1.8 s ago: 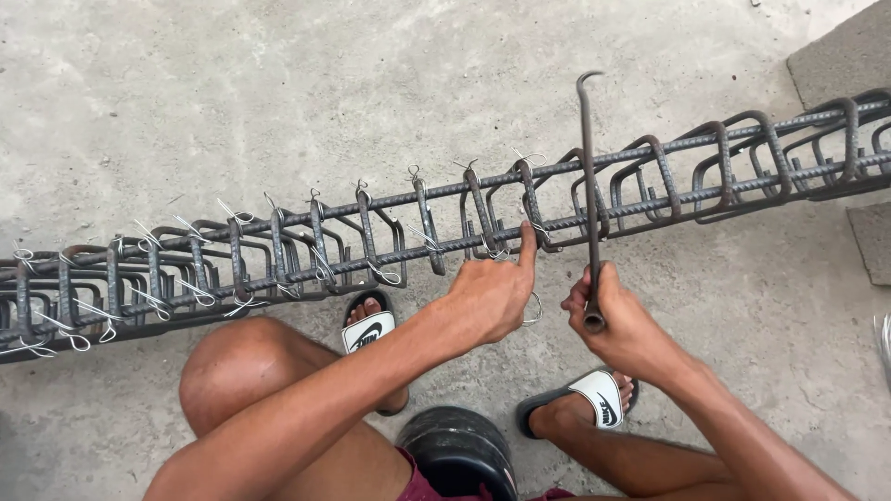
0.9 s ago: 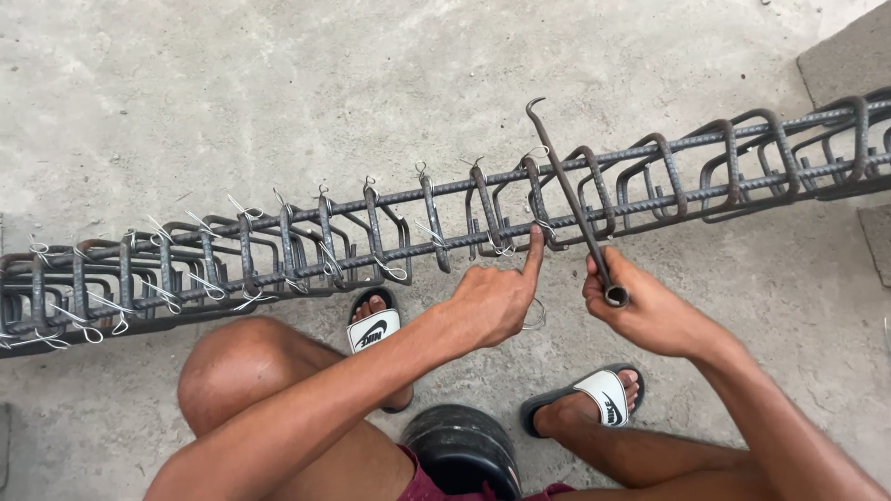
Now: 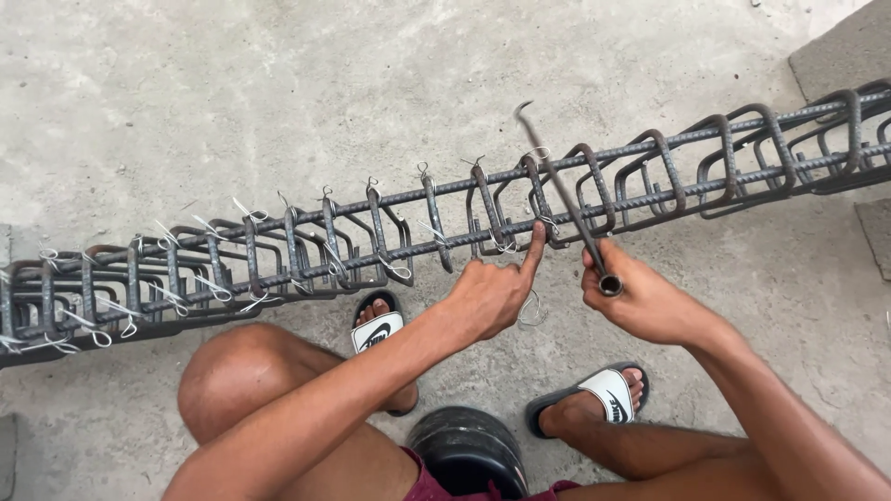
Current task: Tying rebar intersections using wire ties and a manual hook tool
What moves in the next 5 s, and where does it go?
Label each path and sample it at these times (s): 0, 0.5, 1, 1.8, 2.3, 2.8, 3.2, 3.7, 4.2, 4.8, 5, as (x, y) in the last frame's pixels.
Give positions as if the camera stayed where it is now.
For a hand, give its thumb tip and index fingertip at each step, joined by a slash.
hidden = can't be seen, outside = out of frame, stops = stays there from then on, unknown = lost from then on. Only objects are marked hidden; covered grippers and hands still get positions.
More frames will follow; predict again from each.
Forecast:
metal rebar hook tool with T-handle: (567, 196) (565, 202) (573, 194) (541, 240) (533, 240) (627, 173) (631, 166) (655, 183) stops
thin silver wire tie: hidden hidden hidden hidden hidden hidden hidden hidden (515, 287) (524, 293) (526, 308)
left hand: (506, 281)/(542, 222) (522, 276)/(554, 221) (522, 270)/(554, 216) (495, 335)/(495, 343) (492, 333)/(495, 342) (483, 335)/(500, 335) (485, 321)/(515, 311) (508, 301)/(513, 277) (506, 291)/(511, 272) (522, 298)/(523, 303) (527, 289)/(516, 322)
right hand: (588, 298)/(592, 279) (591, 294)/(595, 277) (605, 277)/(610, 249) (587, 329)/(586, 298) (578, 317)/(580, 300) (636, 275)/(654, 233) (617, 265)/(655, 211) (670, 278)/(680, 255) (541, 307)/(541, 301) (544, 313)/(545, 321) (549, 321)/(546, 331)

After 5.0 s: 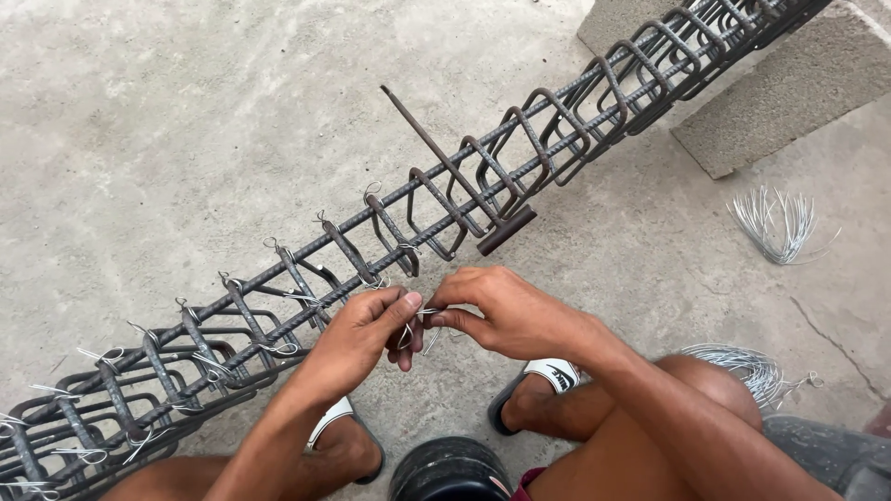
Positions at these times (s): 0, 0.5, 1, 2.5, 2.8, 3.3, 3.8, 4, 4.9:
thin silver wire tie: (420, 313) (426, 304) (439, 324) (460, 336) (459, 313) (443, 322) (434, 333) (428, 321) (438, 298)
left hand: (415, 296)/(419, 330) (404, 288)/(407, 318) (429, 307)/(445, 352) (459, 347)/(431, 388) (433, 296)/(426, 341) (431, 307)/(422, 341) (425, 328)/(408, 354) (425, 311)/(409, 339) (435, 294)/(430, 316)
right hand: (443, 315)/(445, 325) (446, 289)/(443, 333) (451, 317)/(448, 355) (474, 349)/(498, 368) (472, 308)/(488, 338) (460, 324)/(469, 358) (439, 334)/(480, 348) (435, 328)/(446, 351) (445, 298)/(465, 328)

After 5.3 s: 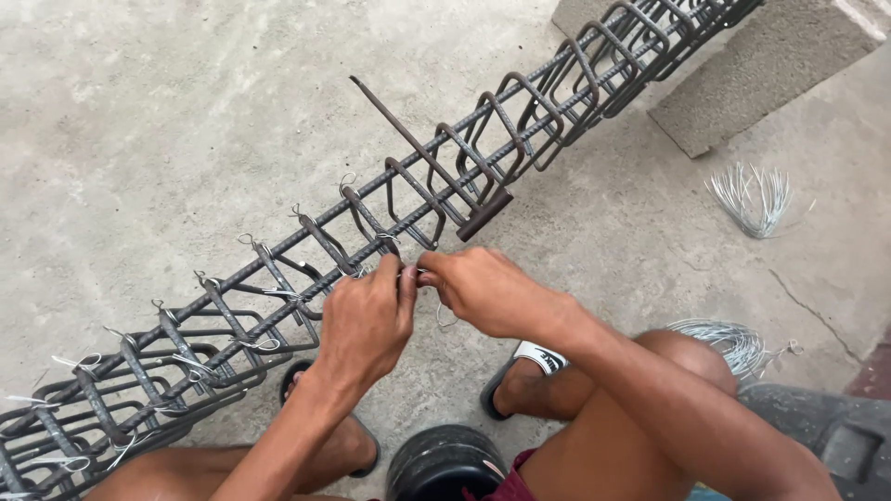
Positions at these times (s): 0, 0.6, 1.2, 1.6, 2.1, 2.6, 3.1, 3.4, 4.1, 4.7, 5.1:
thin silver wire tie: (419, 271) hidden hidden (397, 281) (397, 267) (403, 306) (404, 290) (416, 298) (399, 283) (402, 307) (410, 331)
left hand: (415, 271)/(399, 285) (368, 216)/(347, 271) (381, 240)/(386, 293) (391, 243)/(389, 302) (378, 249)/(393, 298) (389, 282)/(381, 338) (390, 269)/(389, 325) (397, 276)/(398, 329) (375, 257)/(383, 313) (382, 280)/(383, 325) (392, 307)/(374, 351)
right hand: (425, 275)/(439, 287) (377, 298)/(396, 285) (401, 299)/(411, 286) (391, 297)/(412, 318) (402, 283)/(408, 283) (411, 279)/(428, 356) (406, 297)/(423, 307) (422, 304)/(430, 298) (415, 290)/(440, 341) (419, 316)/(467, 350) (425, 341)/(479, 360)

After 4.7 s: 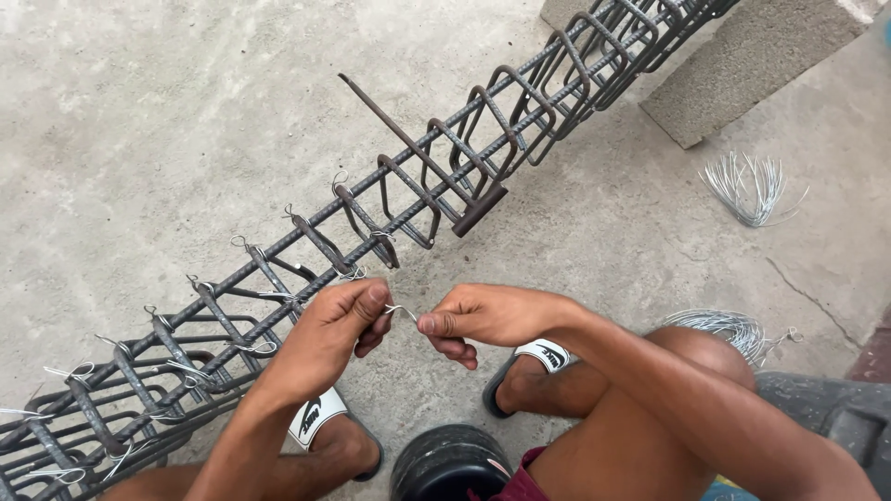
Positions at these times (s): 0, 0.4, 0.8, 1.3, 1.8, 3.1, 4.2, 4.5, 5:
thin silver wire tie: (401, 310) (409, 334) (410, 337) (423, 324) (427, 337) (423, 268) (460, 270) (461, 281) (459, 266)
left hand: (380, 284)/(382, 329) (391, 310)/(374, 356) (383, 319)/(365, 371) (399, 324)/(396, 360) (409, 352)/(395, 375) (395, 267)/(395, 311) (446, 252)/(439, 296) (451, 278)/(458, 317) (454, 274)/(446, 303)
right hand: (418, 319)/(468, 352) (425, 344)/(480, 361) (436, 345)/(452, 365) (450, 326)/(450, 329) (437, 341)/(456, 340) (443, 274)/(451, 270) (471, 283)/(447, 290) (472, 289)/(479, 293) (462, 275)/(474, 306)

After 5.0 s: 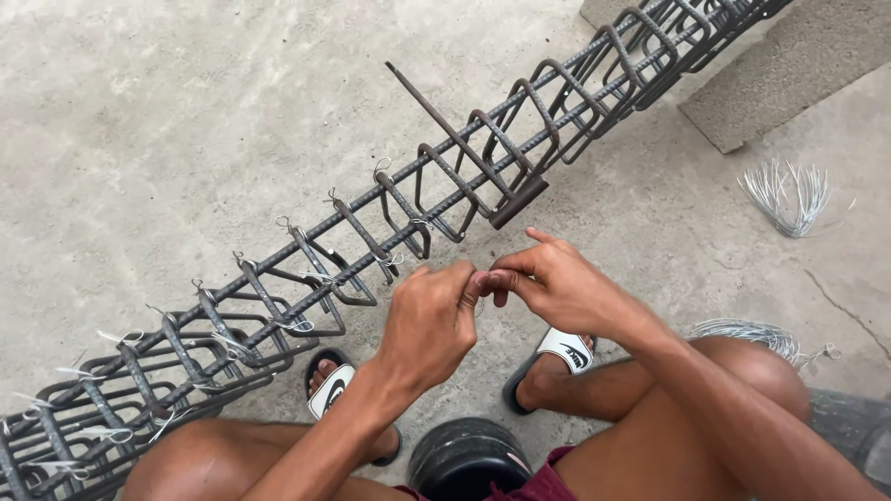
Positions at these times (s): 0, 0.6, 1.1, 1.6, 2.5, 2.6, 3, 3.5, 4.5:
thin silver wire tie: (489, 264) (488, 243) (456, 145) hidden hidden hidden hidden (420, 157) hidden
left hand: (486, 272)/(475, 301) (457, 238)/(455, 275) (399, 143)/(387, 159) (427, 162)/(419, 169) (403, 172)/(406, 174) (401, 168)/(403, 173) (405, 155)/(406, 165) (407, 140)/(403, 142) (466, 147)/(421, 149)
right hand: (492, 274)/(502, 306) (521, 252)/(519, 268) (510, 156)/(519, 178) (487, 166)/(486, 188) (473, 164)/(483, 185) (474, 165)/(484, 186) (474, 168)/(484, 186) (461, 162)/(480, 179) (459, 138)/(471, 157)

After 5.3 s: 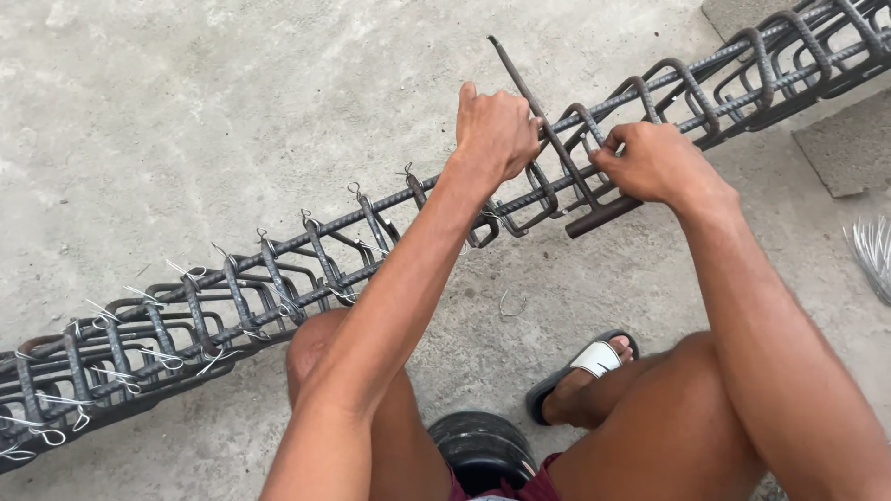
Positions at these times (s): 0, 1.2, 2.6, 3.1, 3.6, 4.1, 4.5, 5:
metal rebar hook tool with T-handle: (551, 135) (621, 227) (517, 252) (527, 251) (572, 237) (570, 230) (567, 236) (567, 236)
left hand: (536, 115)/(510, 143) (529, 116)/(503, 124) (499, 117)/(500, 124) (504, 119)/(502, 121) (526, 123)/(501, 126) (529, 118)/(499, 117) (520, 124)/(504, 125) (530, 130)/(508, 125)
right hand: (600, 156)/(614, 164) (661, 273)/(638, 282) (500, 356)/(537, 287) (535, 342)/(546, 288) (637, 319)/(637, 318) (616, 281)/(650, 301) (626, 301)/(589, 246) (632, 301)/(586, 242)

